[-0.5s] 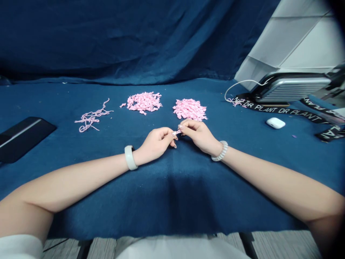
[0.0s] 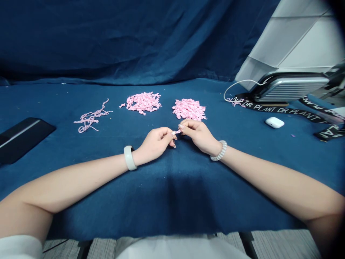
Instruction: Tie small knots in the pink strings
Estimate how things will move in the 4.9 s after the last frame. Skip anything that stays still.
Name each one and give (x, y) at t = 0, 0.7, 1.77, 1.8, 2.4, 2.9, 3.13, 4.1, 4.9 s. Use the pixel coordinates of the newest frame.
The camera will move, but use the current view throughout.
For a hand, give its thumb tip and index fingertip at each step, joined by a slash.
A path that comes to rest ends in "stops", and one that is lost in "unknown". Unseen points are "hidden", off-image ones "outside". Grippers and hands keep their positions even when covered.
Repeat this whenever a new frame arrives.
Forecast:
short pink string: (177, 132) (177, 132) (177, 133) (177, 132) (177, 132) (176, 131) (176, 131) (169, 127) (169, 131)
left hand: (175, 133)/(175, 141) (176, 132)/(175, 141) (176, 133)/(173, 141) (176, 133)/(173, 141) (175, 132)/(174, 141) (176, 132)/(173, 140) (176, 132)/(173, 140) (160, 115)/(162, 118) (162, 111)/(160, 112)

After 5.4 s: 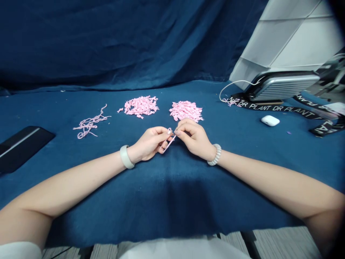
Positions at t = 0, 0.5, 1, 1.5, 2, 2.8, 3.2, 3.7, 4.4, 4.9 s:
left hand: (174, 132)/(171, 137) (176, 138)/(174, 146) (176, 140)/(173, 145) (179, 143)/(174, 148) (178, 140)/(173, 147) (175, 138)/(170, 145) (176, 139)/(169, 146) (175, 137)/(170, 145) (178, 138)/(176, 145) (179, 138)/(176, 143)
right hand: (177, 132)/(178, 137) (177, 133)/(177, 138) (176, 131)/(177, 138) (173, 136)/(178, 144) (174, 134)/(180, 141) (174, 141)/(167, 133) (173, 140)/(169, 136) (172, 137)/(170, 138) (177, 132)/(177, 138) (175, 128)/(179, 136)

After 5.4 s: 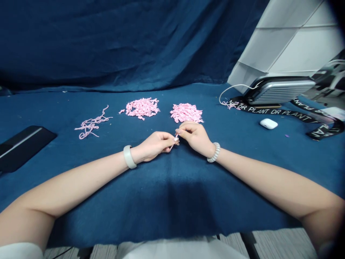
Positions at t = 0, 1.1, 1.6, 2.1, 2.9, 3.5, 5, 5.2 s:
short pink string: (175, 140) (179, 134) (179, 134) (177, 137) (177, 133) (175, 133) (175, 135) (175, 136)
left hand: (181, 141)/(178, 146) (179, 141)/(183, 141) (179, 141)/(178, 145) (177, 144)/(177, 149) (179, 143)/(180, 140) (177, 138)/(177, 139) (177, 138)/(176, 141) (177, 140)/(177, 142)
right hand: (176, 131)/(179, 137) (181, 124)/(184, 132) (182, 124)/(184, 131) (175, 134)/(178, 139) stops

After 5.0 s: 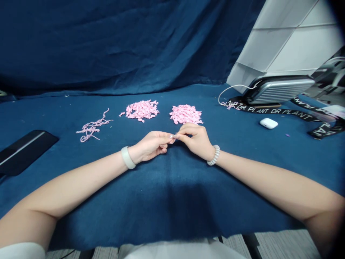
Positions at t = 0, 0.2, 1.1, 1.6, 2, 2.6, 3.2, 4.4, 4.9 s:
left hand: (176, 140)/(175, 142) (176, 141)/(176, 143) (181, 149)/(175, 149) (181, 150)/(176, 149) (180, 147)/(176, 148) (175, 140)/(171, 141) stops
right hand: (175, 135)/(175, 139) (175, 136)/(175, 139) (172, 142)/(174, 144) (173, 135)/(178, 147) (173, 138)/(178, 147) (173, 138)/(175, 143) (177, 135)/(178, 140) (175, 140)/(175, 140) (174, 142)/(172, 142)

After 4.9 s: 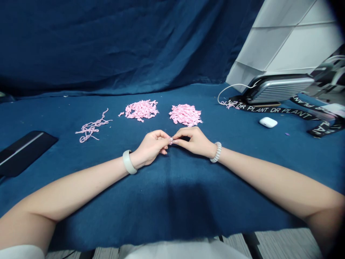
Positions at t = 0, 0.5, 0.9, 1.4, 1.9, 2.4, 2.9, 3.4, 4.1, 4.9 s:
left hand: (174, 139)/(169, 141) (175, 141)/(172, 143) (176, 143)/(173, 145) (176, 142)/(174, 144) (168, 130)/(168, 136) (171, 129)/(168, 134) (171, 129)/(166, 134) (165, 131)/(167, 135) (173, 136)/(172, 135) (172, 137)/(170, 138)
right hand: (174, 142)/(172, 142) (174, 143)/(172, 145) (174, 145)/(173, 147) (175, 146)/(174, 147) (175, 145)/(176, 146) (175, 147)/(175, 148) (176, 146)/(180, 148) (180, 137)/(184, 143) (173, 136)/(172, 138) (174, 136)/(173, 138)

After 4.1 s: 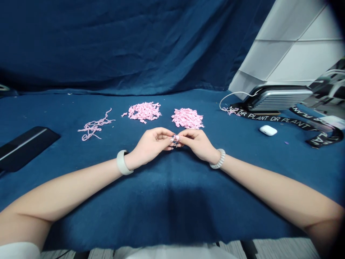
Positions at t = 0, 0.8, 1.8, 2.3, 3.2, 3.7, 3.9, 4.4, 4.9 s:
short pink string: (176, 138) (176, 138) (176, 142) (175, 138) (175, 140) (173, 141) (174, 142) stops
left hand: (177, 139)/(175, 137) (175, 140)/(173, 140) (174, 143)/(173, 144) (173, 139)/(171, 141) (174, 142)/(172, 142) (175, 140)/(175, 135) (177, 140)/(177, 140) (159, 121)/(160, 125) (81, 93)/(73, 97)
right hand: (176, 139)/(175, 141) (177, 139)/(176, 141) (175, 143)/(179, 146) (176, 138)/(178, 143) (175, 140)/(178, 146) (175, 143)/(177, 146) (174, 146)/(176, 148) stops

